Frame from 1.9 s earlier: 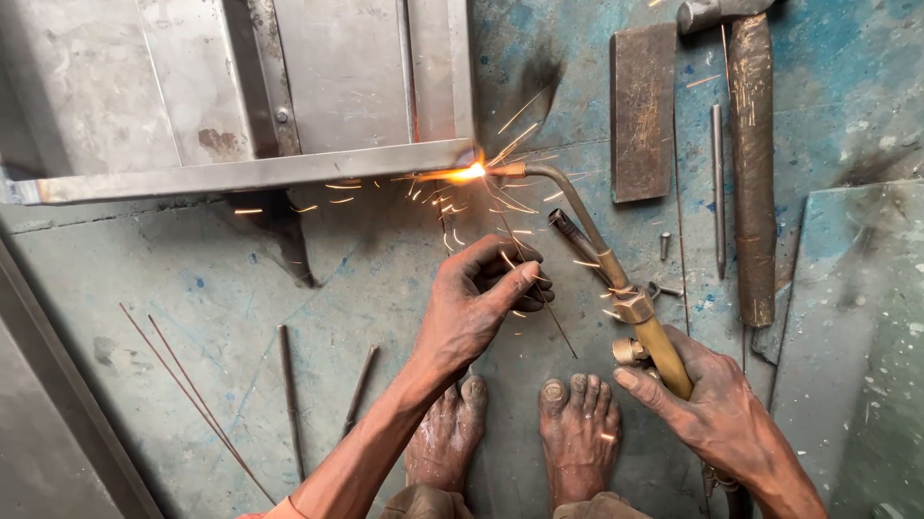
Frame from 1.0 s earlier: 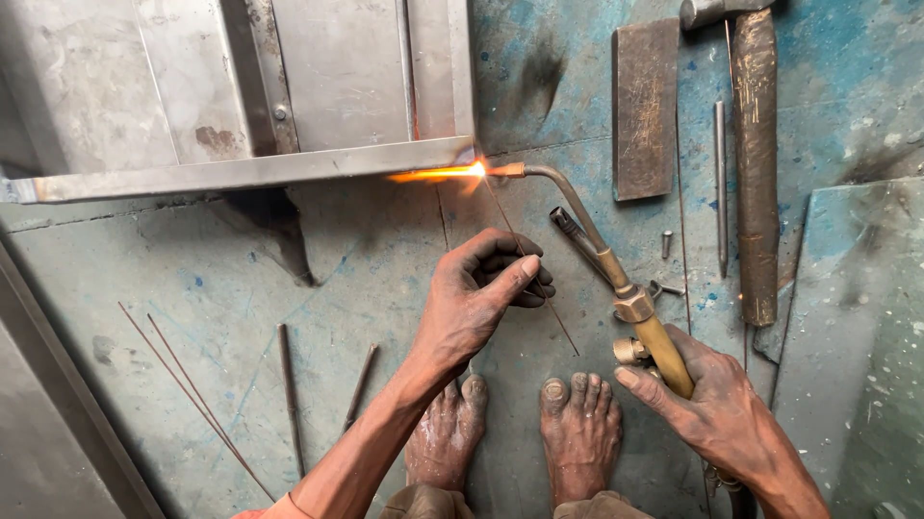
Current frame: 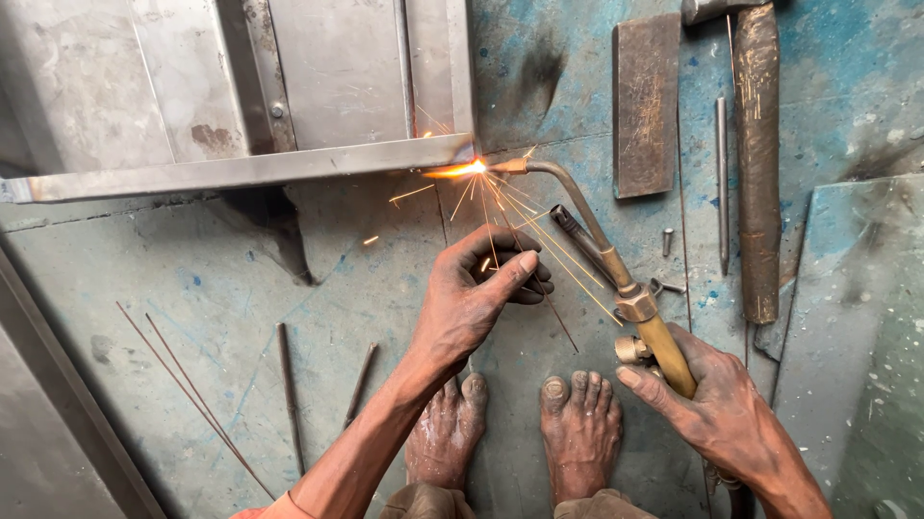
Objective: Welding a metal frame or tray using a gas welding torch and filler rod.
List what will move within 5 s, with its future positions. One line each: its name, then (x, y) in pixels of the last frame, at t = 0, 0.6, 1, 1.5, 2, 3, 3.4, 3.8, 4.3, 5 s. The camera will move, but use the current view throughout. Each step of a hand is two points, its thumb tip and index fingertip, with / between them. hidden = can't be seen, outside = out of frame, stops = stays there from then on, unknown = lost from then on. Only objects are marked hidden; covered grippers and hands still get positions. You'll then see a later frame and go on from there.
right hand: (619, 372)/(633, 345) (608, 367)/(630, 320) (609, 365)/(631, 330) (614, 368)/(634, 335) (617, 370)/(636, 345) (620, 373)/(644, 350) (632, 373)/(649, 335) (621, 376)/(643, 354) stops

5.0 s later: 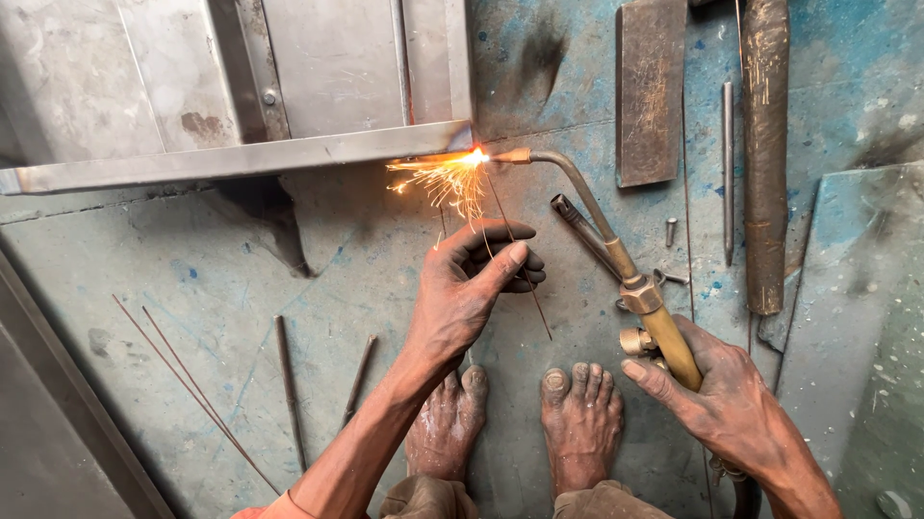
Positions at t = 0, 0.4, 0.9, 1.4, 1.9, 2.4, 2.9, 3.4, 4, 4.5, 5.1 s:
brass gas welding torch: (641, 296) (638, 295) (653, 317) (626, 303) (616, 298) (616, 292) (616, 294) (614, 295) (615, 294) (617, 292) (615, 300)
thin filler rod: (518, 254) (553, 276) (450, 391) (452, 306) (453, 297) (458, 292) stops
left hand: (522, 250)/(528, 236) (559, 302)/(561, 278) (504, 350)/(509, 319) (476, 270)/(468, 270) (480, 265)/(467, 267) (482, 265)/(468, 269) (483, 263)/(469, 267) (481, 256)/(468, 262) (477, 272)/(472, 266) (481, 266)/(473, 265) (482, 261)/(471, 257)
right hand: (622, 365)/(644, 342) (619, 363)/(644, 338) (659, 386)/(647, 368) (640, 377)/(627, 341) (623, 371)/(624, 344) (623, 362)/(618, 328) (629, 371)/(625, 331) (624, 370)/(614, 334) (629, 372)/(616, 332) (624, 362)/(617, 325) (630, 379)/(619, 338)

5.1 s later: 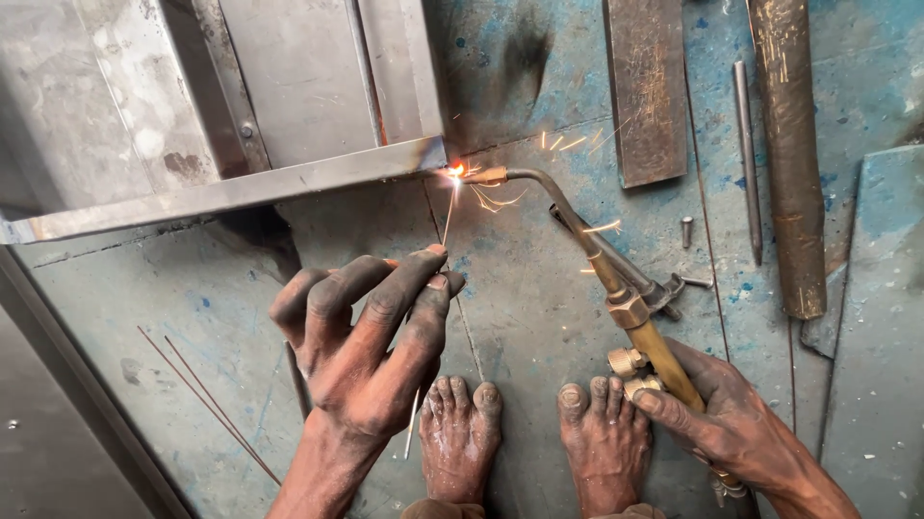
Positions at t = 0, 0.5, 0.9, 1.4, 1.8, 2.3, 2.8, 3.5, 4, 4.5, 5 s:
brass gas welding torch: (628, 310) (626, 305) (628, 303) (627, 305) (626, 306) (626, 309) (657, 303) (632, 311) stops
thin filler rod: (430, 317) (433, 316) (437, 313) (438, 311) (437, 310) (422, 328) (230, 373) (113, 449) (128, 436) (132, 435) (123, 436)
left hand: (457, 288)/(442, 286) (456, 292)/(443, 299) (456, 289)/(446, 297) (459, 283)/(447, 293) (458, 279)/(444, 296) (450, 284)/(434, 295) (287, 319)/(243, 329) (181, 374)/(127, 397) (197, 356)/(140, 383) (205, 341)/(157, 374) (195, 339)/(153, 375)
right hand: (646, 397)/(638, 349) (645, 393)/(637, 342) (639, 380)/(635, 333) (643, 392)/(634, 340) (640, 394)/(637, 337) (627, 389)/(632, 356) (665, 375)/(664, 341) (615, 370)/(642, 357) (614, 380)/(634, 360) (615, 377)/(638, 366) (601, 387)/(640, 372)

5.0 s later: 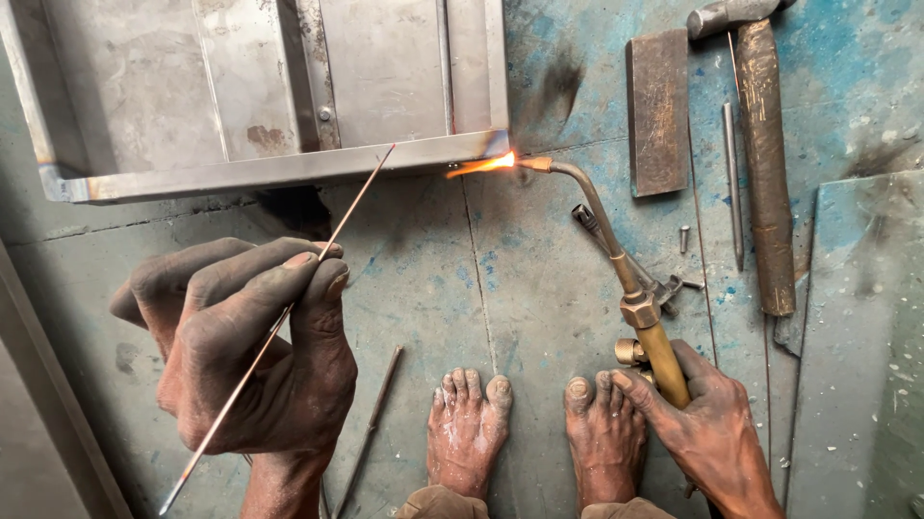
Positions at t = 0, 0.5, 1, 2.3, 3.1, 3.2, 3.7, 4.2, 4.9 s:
thin filler rod: (276, 329) (270, 331) (273, 330) (277, 303) (287, 300) stops
left hand: (340, 254)/(306, 279) (334, 258)/(299, 279) (341, 247)/(308, 276) (311, 268)/(276, 277) (312, 264)/(283, 273) (314, 263)/(283, 273) (318, 263)/(290, 271) stops
right hand: (616, 373)/(646, 365) (641, 363)/(653, 352) (636, 362)/(648, 348) (629, 359)/(648, 355) (634, 364)/(653, 358) (629, 360)/(652, 356) (631, 364)/(653, 354) (631, 365)/(653, 355) (635, 367)/(656, 345)

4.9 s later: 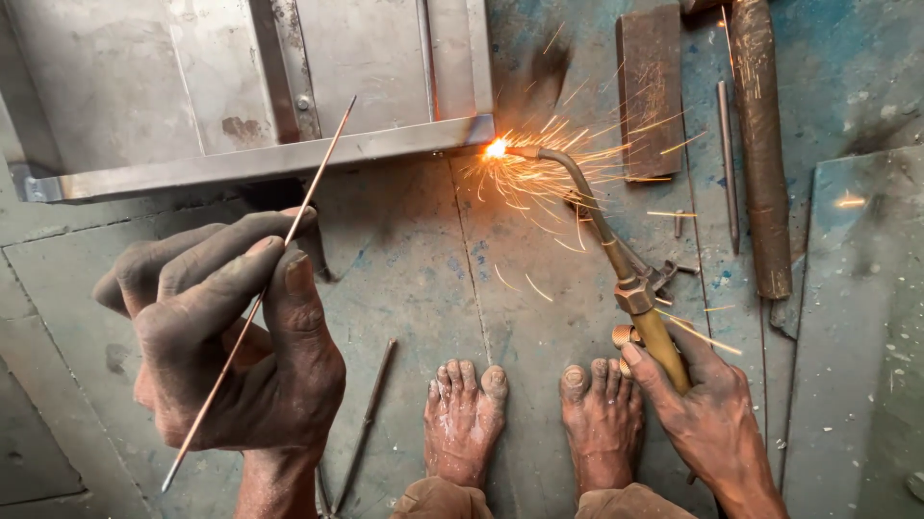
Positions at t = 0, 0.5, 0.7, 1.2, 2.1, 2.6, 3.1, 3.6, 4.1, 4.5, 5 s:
brass gas welding torch: (634, 296) (644, 280) (862, 185) (690, 260) (673, 259) (677, 261) (672, 266) (672, 259) (673, 276) (675, 279) (670, 283)
thin filler rod: (261, 293) (243, 292) (189, 148) (369, 71) (369, 69) (369, 65) (409, 113) (401, 107) stops
left hand: (289, 249)/(256, 264) (285, 248)/(256, 256) (248, 114)/(213, 100) (399, 78)/(383, 76) (402, 78)/(385, 71) (404, 78)/(387, 68) (452, 111)/(430, 93) (440, 105)/(425, 90) stops
right hand: (630, 352)/(651, 329) (644, 334)/(660, 300) (777, 310)/(784, 270) (700, 312)/(705, 302) (684, 313)/(691, 306) (682, 314)/(694, 309) (676, 320)/(689, 306) (671, 311)/(686, 304) (675, 327)/(683, 311) (675, 330)/(685, 315) (683, 335)/(693, 323)

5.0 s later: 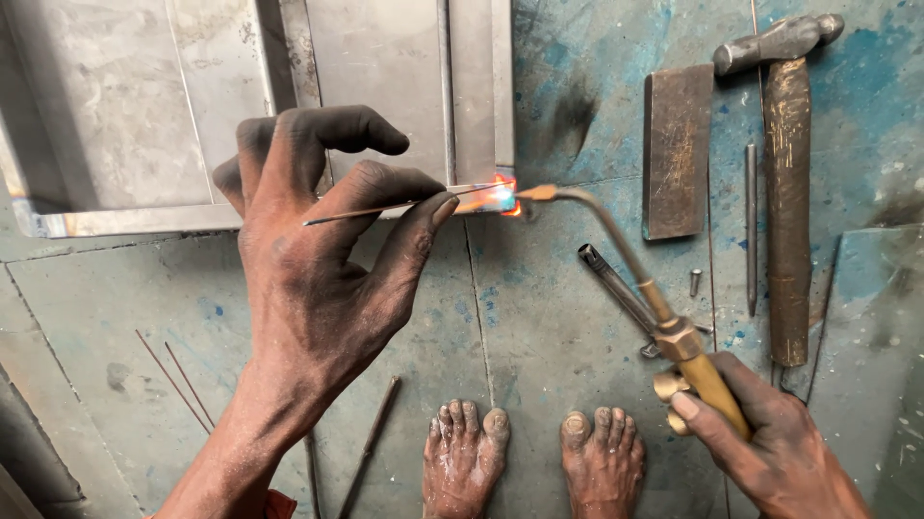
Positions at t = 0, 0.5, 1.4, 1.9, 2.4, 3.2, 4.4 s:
brass gas welding torch: (676, 340) (692, 323) (684, 327) (687, 328) (698, 332) (701, 330) (699, 322)
thin filler rod: (404, 203) (404, 203) (389, 197) (387, 186) stops
left hand: (445, 206)/(430, 189) (431, 211)/(418, 193) (419, 200)/(405, 183) (411, 191)/(400, 176) (401, 193)/(386, 187) stops
right hand: (686, 399)/(696, 383) (692, 374)/(703, 369) (700, 416)/(664, 376) (690, 385)/(697, 371) (697, 397)/(706, 371) (684, 412)/(704, 375) (686, 401)/(717, 392)

